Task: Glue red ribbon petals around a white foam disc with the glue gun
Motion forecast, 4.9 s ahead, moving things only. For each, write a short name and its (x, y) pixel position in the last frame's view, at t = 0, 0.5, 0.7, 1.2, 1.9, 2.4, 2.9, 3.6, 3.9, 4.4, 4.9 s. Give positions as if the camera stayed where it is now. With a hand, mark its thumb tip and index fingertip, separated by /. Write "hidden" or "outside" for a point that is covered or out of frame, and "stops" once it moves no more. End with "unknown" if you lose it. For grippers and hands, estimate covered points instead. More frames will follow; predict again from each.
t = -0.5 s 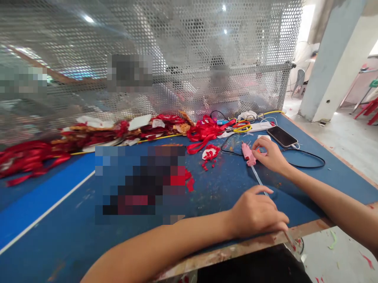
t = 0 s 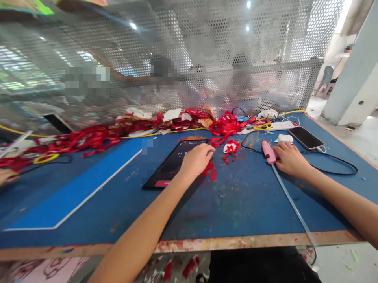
pink hot glue gun: (269, 153) (270, 153) (270, 152) (270, 157) (263, 176) (262, 177) (262, 178) (261, 179) stops
red ribbon petal: hidden hidden (213, 169) (233, 160) (236, 159) (238, 162) stops
red ribbon petal: hidden (214, 175) (217, 171) (234, 167) (237, 174) stops
left hand: (210, 153)/(215, 153) (215, 173)/(213, 174) (217, 168)/(214, 171) (235, 165)/(232, 162) (238, 162)/(234, 161) (236, 160)/(237, 163) (238, 161)/(239, 164) (239, 161)/(239, 165) (239, 161)/(239, 165) (237, 162)/(238, 166) (234, 160)/(234, 164)
right hand: (278, 159)/(272, 152) (277, 158)/(274, 152) (279, 158)/(274, 151) (276, 159)/(270, 155) (266, 175)/(262, 174) (265, 175)/(262, 175) (265, 175)/(264, 176) (265, 176)/(265, 177) stops

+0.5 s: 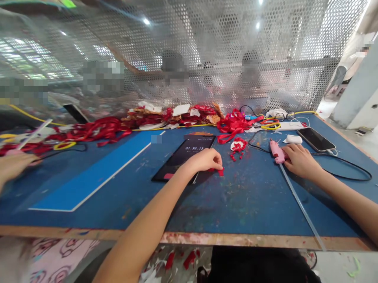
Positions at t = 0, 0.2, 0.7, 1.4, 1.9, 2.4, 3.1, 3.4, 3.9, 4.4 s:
pink hot glue gun: (278, 153) (278, 152) (279, 157) (271, 175) (270, 176) (270, 177) (269, 178) stops
red ribbon petal: hidden (221, 165) (240, 157) (244, 157) (245, 160) stops
red ribbon petal: (221, 171) (225, 167) (243, 164) (245, 171) stops
left hand: (222, 169)/(220, 170) (225, 165)/(221, 167) (243, 162)/(239, 160) (246, 159)/(242, 158) (243, 157)/(245, 161) (246, 158)/(246, 161) (247, 159)/(246, 162) (247, 159)/(246, 162) (245, 160)/(246, 164) (242, 158)/(241, 161)
right hand: (285, 158)/(281, 152) (287, 158)/(282, 151) (284, 159)/(278, 154) (274, 175)/(269, 173) (273, 175)/(270, 174) (273, 175)/(271, 175) (273, 175)/(272, 177) stops

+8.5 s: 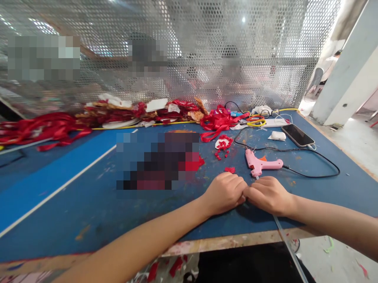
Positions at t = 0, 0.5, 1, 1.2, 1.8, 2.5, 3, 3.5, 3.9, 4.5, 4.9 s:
left hand: (247, 190)/(241, 192) (243, 175)/(244, 176) (228, 152)/(222, 143) (226, 152)/(226, 147) (220, 145)/(224, 143) (206, 135)/(212, 139) (215, 142)/(220, 139) (208, 146)/(209, 149) (217, 150)/(219, 155) (219, 151)/(222, 150) (232, 158)/(231, 154)
right hand: (249, 191)/(250, 199) (251, 178)/(251, 178) (255, 162)/(255, 161) (255, 162)/(255, 162) (255, 162)/(255, 162) (254, 161)/(255, 162) (254, 161)/(254, 162) (254, 162)/(256, 164) (254, 162)/(255, 164) (269, 169)/(259, 162) (262, 163)/(260, 163)

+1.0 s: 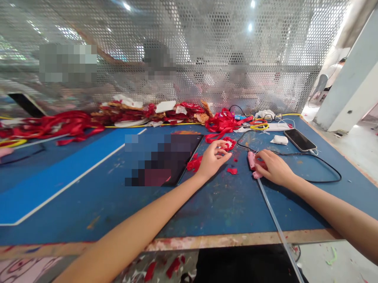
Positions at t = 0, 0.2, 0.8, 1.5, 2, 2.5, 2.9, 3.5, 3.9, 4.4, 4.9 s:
pink hot glue gun: (254, 164) (254, 164) (254, 163) (254, 164) (254, 164) (254, 164) (254, 164) (256, 164) (259, 167) (262, 184) (261, 189)
left hand: (231, 154)/(226, 145) (229, 153)/(229, 149) (224, 147)/(228, 144) (211, 137)/(216, 141) (219, 143)/(224, 141) (211, 147)/(213, 150) (221, 152)/(222, 157) (222, 152)/(225, 152) (234, 160)/(234, 156) (236, 178)/(234, 170) (235, 176)/(243, 169)
right hand: (256, 164)/(257, 164) (257, 164)/(257, 164) (256, 165)/(256, 165) (256, 164)/(256, 165) (256, 164)/(256, 165) (256, 165)/(257, 167) (256, 165)/(256, 167) (271, 172)/(260, 165) (263, 166)/(262, 166) (260, 178)/(261, 182) (259, 179)/(261, 182)

